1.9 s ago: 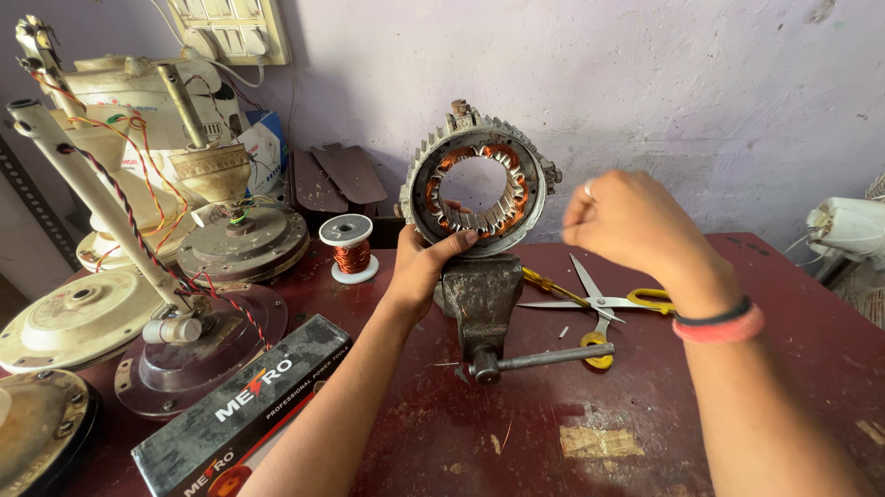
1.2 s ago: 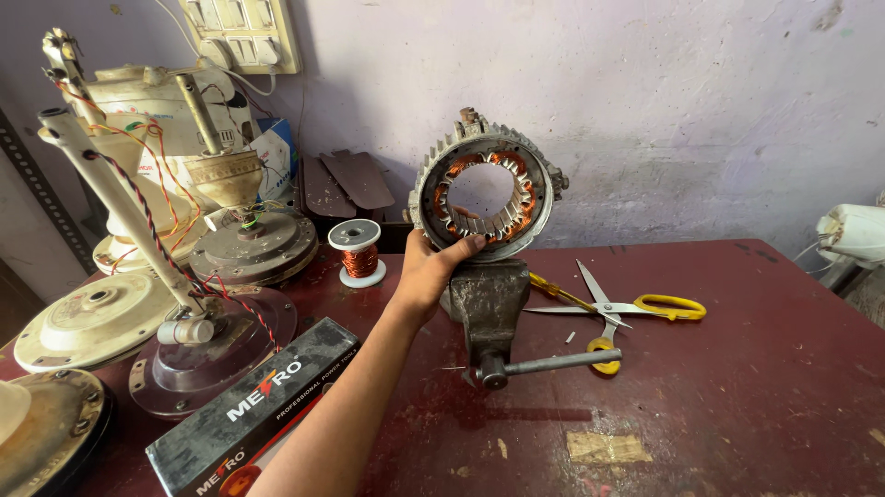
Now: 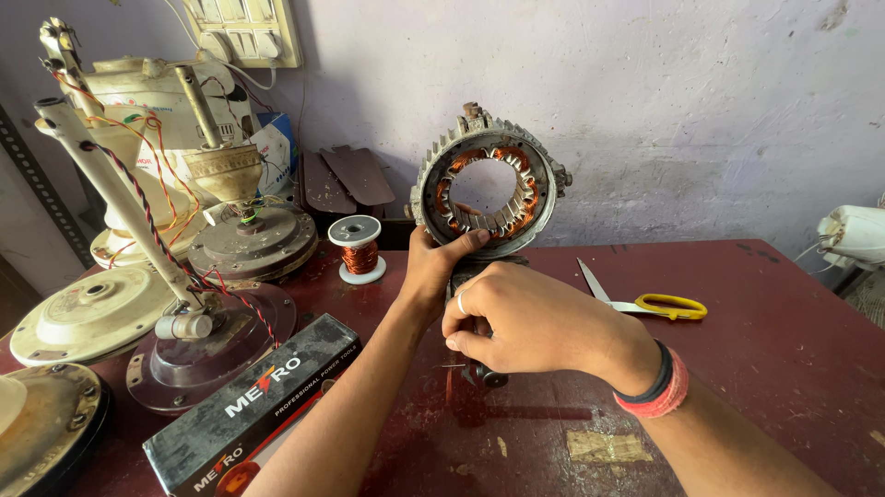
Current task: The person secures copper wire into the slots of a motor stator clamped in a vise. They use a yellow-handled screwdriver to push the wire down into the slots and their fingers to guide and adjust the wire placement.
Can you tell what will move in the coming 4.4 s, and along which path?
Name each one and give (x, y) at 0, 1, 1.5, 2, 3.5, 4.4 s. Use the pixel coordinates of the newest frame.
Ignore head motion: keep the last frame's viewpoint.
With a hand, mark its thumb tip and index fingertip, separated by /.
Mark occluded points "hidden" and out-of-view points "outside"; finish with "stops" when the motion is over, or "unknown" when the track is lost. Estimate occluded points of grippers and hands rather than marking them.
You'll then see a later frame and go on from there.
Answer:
loose strand of copper wire: (451, 362) (500, 323) (499, 321) (497, 317) (488, 345) (505, 328)
left hand: (486, 234)/(475, 217) (478, 241)/(468, 218) (475, 229)/(475, 219) (466, 223)/(470, 217) (469, 231)/(465, 215) (471, 233)/(463, 200)
right hand: (457, 344)/(456, 340) (496, 227)/(487, 216) (499, 226)/(491, 213) (504, 217)/(501, 212) (504, 246)/(506, 242) (492, 203)/(488, 193)

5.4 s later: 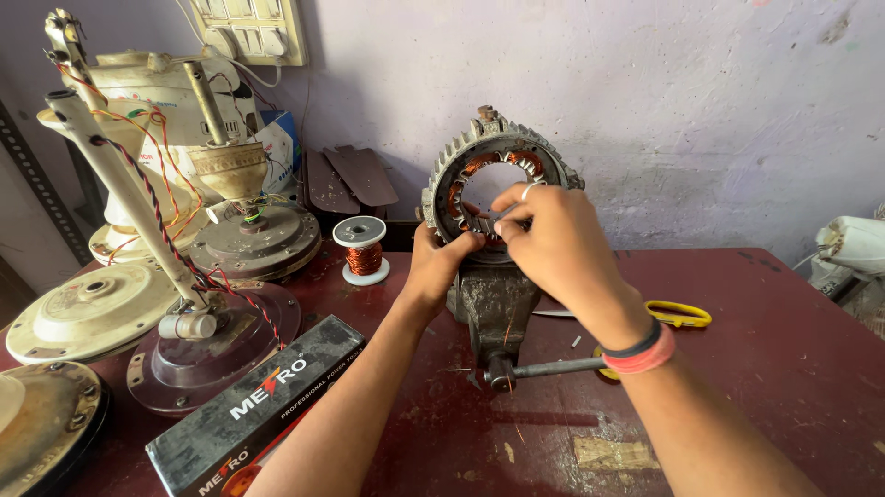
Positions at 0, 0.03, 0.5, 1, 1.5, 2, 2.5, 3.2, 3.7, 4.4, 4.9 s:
loose strand of copper wire: (509, 326) (505, 326) (508, 328) (504, 332) (493, 329) (501, 328) (516, 318) (507, 318) (499, 319) (501, 326) (493, 353)
right hand: (502, 220)/(495, 208) (504, 221)/(498, 209) (506, 216)/(484, 198) (503, 230)/(486, 203) (495, 233)/(495, 210) (509, 290)/(492, 267) (516, 264)/(509, 249) (515, 274)/(512, 266) (507, 279)/(512, 279) (511, 293)/(526, 298) (500, 332)/(523, 338)

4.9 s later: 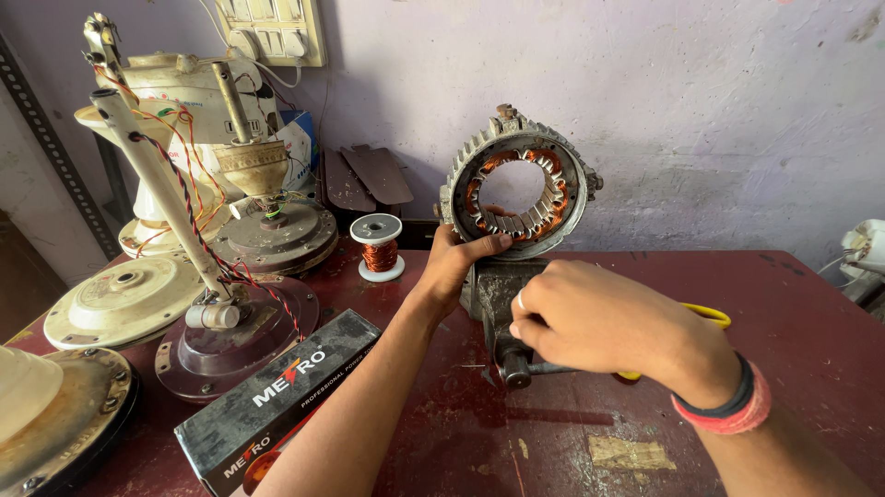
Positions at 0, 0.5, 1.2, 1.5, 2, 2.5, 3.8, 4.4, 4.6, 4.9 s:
loose strand of copper wire: (509, 348) (499, 400) (519, 301) (531, 308) (527, 313) (533, 305) (536, 309) stops
left hand: (507, 242)/(502, 216) (503, 242)/(503, 226) (497, 238)/(500, 220) (498, 239)/(506, 233) (506, 238)/(498, 211) (504, 238)/(488, 203) (510, 240)/(502, 221) (506, 238)/(492, 210) stops
right hand: (517, 328)/(539, 334) (500, 400)/(492, 386) (543, 232)/(533, 186) (531, 235)/(534, 181) (526, 240)/(529, 205) (525, 234)/(526, 200) (524, 240)/(529, 200) (524, 239)/(529, 202) (524, 239)/(527, 203) (545, 229)/(562, 228)

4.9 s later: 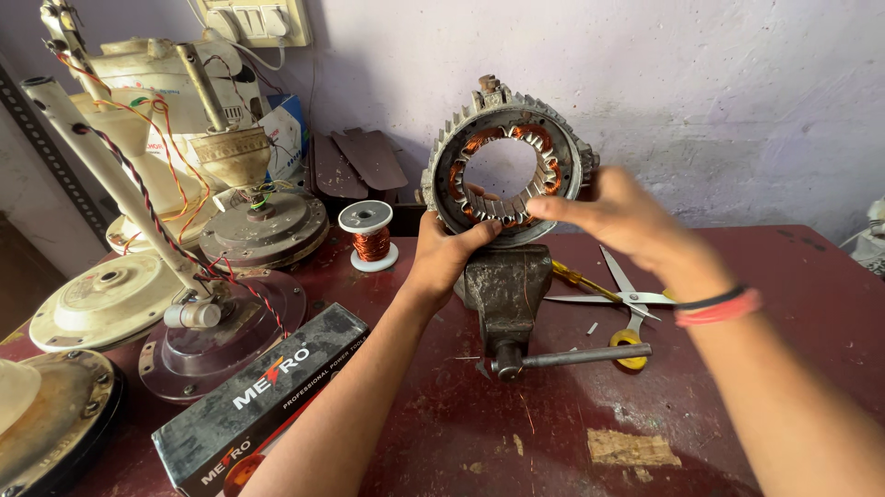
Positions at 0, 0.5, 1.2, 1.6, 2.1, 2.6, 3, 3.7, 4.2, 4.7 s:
loose strand of copper wire: (527, 304) (531, 306) (494, 316) (500, 398) (467, 384) (484, 337) (528, 304) stops
right hand: (536, 214)/(557, 212) (546, 253)/(523, 246) (487, 492)/(506, 483) (535, 280)/(512, 269) (494, 282)/(512, 288) outside (611, 153)/(654, 120) (518, 225)/(528, 185) (603, 175)/(590, 173) (605, 277)/(598, 271)

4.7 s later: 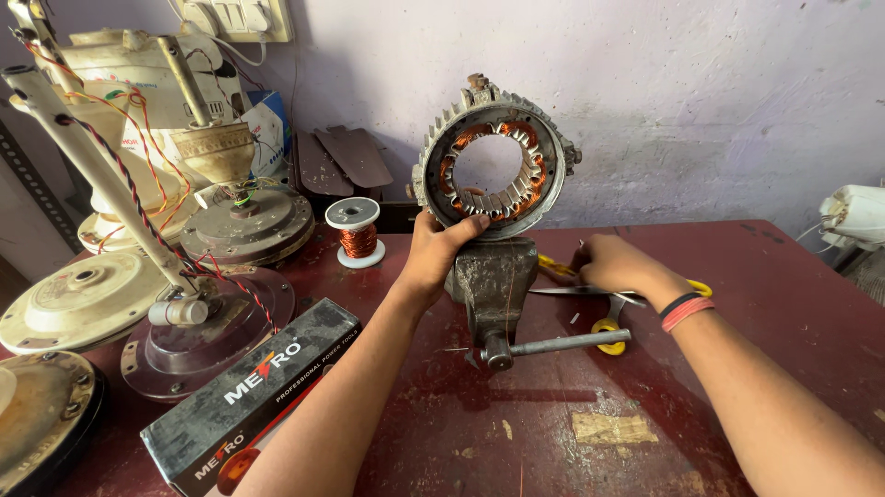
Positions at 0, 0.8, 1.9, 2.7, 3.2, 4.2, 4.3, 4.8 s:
yellow-handled screwdriver: (560, 269) (617, 240) (537, 285) (543, 290) (586, 271) (497, 313) (481, 309) (473, 282)
right hand: (585, 270)/(578, 265) (547, 226)/(554, 223) (513, 261)/(518, 243) (518, 268)/(530, 256) (525, 239)/(532, 236) (480, 282)/(485, 266) (472, 280)/(477, 262) (464, 251)/(477, 243)

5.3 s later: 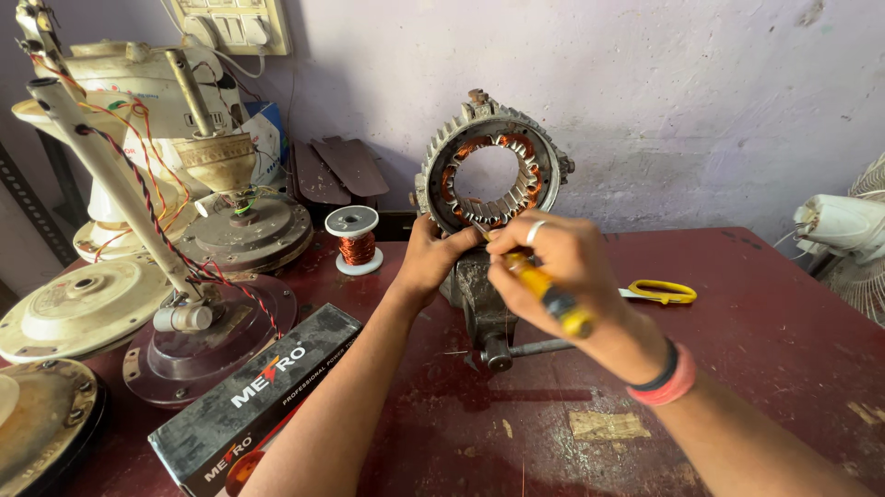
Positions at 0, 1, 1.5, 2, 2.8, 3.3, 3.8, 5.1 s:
yellow-handled screwdriver: (535, 280) (606, 162) (611, 167) (611, 175) (575, 291) (609, 271) (595, 281) (564, 289)
loose strand of copper wire: (506, 324) (506, 296) (506, 293) (507, 292) (507, 296) stops
right hand: (497, 253)/(500, 247) (536, 185)/(548, 180) (543, 185)/(551, 180) (545, 188)/(556, 187) (527, 243)/(539, 246) (546, 232)/(557, 236) (541, 237)/(549, 243) (524, 245)/(535, 249)

